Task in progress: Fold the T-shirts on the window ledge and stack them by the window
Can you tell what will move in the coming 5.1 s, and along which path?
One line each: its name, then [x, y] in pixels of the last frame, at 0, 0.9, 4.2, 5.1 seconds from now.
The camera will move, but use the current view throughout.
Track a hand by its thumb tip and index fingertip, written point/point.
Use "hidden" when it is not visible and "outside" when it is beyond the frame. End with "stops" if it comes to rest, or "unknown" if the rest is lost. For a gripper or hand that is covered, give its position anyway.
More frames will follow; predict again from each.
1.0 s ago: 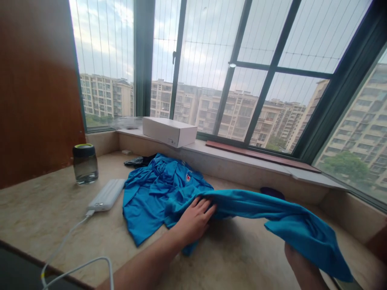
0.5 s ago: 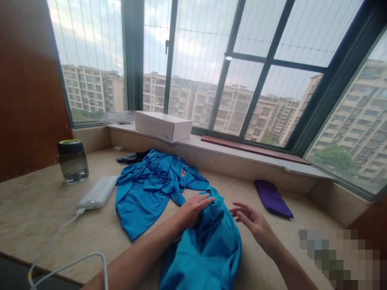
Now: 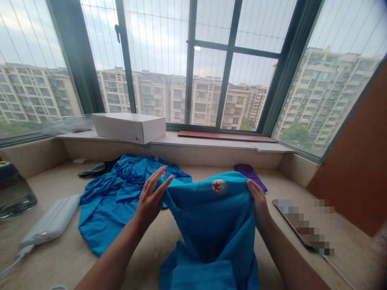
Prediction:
turquoise T-shirt with green logo: [212, 226] [197, 240] [201, 268] [205, 236]
left hand: [159, 192]/[176, 179] [182, 207]/[186, 204] [171, 283]/[177, 282] [188, 188]/[187, 179]
right hand: [242, 182]/[233, 181] [213, 209]/[211, 209] [265, 284]/[254, 272] [234, 190]/[231, 183]

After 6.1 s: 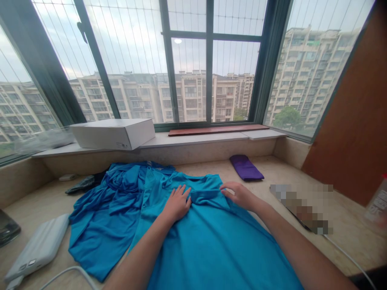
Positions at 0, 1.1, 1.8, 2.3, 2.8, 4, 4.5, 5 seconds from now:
turquoise T-shirt with green logo: [206, 238] [211, 232] [207, 217] [196, 230] [192, 233] [198, 237] [203, 216] [202, 205]
left hand: [191, 196]/[190, 188] [192, 195]/[190, 187] [206, 180]/[208, 172] [152, 179]/[150, 172] [149, 188]/[150, 184] unknown
right hand: [222, 193]/[218, 192] [262, 172]/[261, 170] [227, 182]/[219, 179] [220, 193]/[220, 182] [215, 196]/[219, 185] [208, 184]/[207, 176] [224, 176]/[222, 170] [226, 176]/[223, 171]

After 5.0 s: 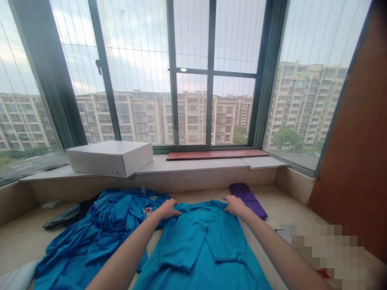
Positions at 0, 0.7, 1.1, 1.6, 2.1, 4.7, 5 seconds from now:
turquoise T-shirt with green logo: [200, 250] [197, 252] outside [198, 285] [198, 284] outside outside
left hand: [180, 214]/[179, 207] [169, 192]/[174, 188] [153, 258]/[156, 256] [173, 220]/[172, 212] [153, 213]/[158, 210] outside [181, 246]/[183, 228]
right hand: [227, 211]/[223, 203] [222, 187]/[221, 188] [239, 244]/[234, 246] [226, 219]/[221, 210] [238, 206]/[235, 204] outside [227, 255]/[227, 236]

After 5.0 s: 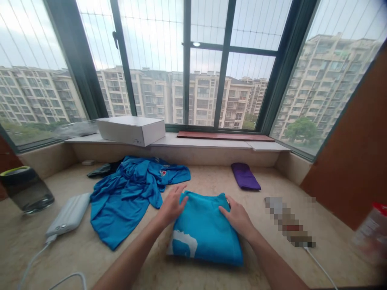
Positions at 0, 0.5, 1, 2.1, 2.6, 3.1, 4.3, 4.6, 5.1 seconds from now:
turquoise T-shirt with green logo: [206, 227] [203, 226] [201, 227] hidden [206, 234] [209, 229] [236, 180] [241, 170] [239, 173]
left hand: [187, 195]/[189, 185] [189, 217]/[195, 208] [191, 220]/[192, 210] unknown
right hand: [221, 205]/[223, 195] [218, 202]/[217, 190] [207, 213]/[206, 200] unknown

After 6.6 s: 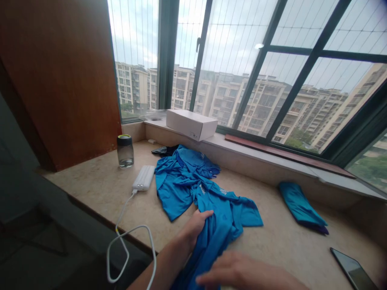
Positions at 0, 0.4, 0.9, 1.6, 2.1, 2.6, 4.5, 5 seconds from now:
blue T-shirt with white logo: [218, 230] [210, 231] [211, 226] [244, 220] [237, 220] [234, 227] [242, 248] [235, 248]
left hand: [215, 211]/[217, 207] [205, 205]/[203, 211] [225, 183]/[222, 177] [214, 174]/[211, 171] [222, 162]/[220, 153] [219, 181]/[218, 175] unknown

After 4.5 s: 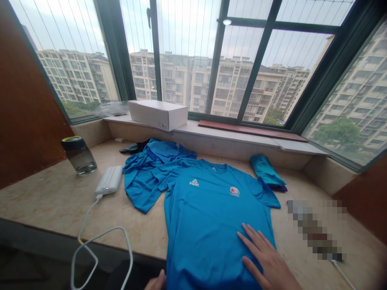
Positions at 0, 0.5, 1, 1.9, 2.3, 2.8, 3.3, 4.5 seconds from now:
blue T-shirt with white logo: [215, 224] [209, 225] [210, 216] [209, 207] [207, 211] [203, 214] [206, 215] [208, 203]
right hand: [243, 261]/[236, 234] [242, 259]/[236, 233] [248, 221]/[243, 209] [244, 175]/[241, 176] [230, 186]/[230, 178] [229, 188]/[229, 180] unknown

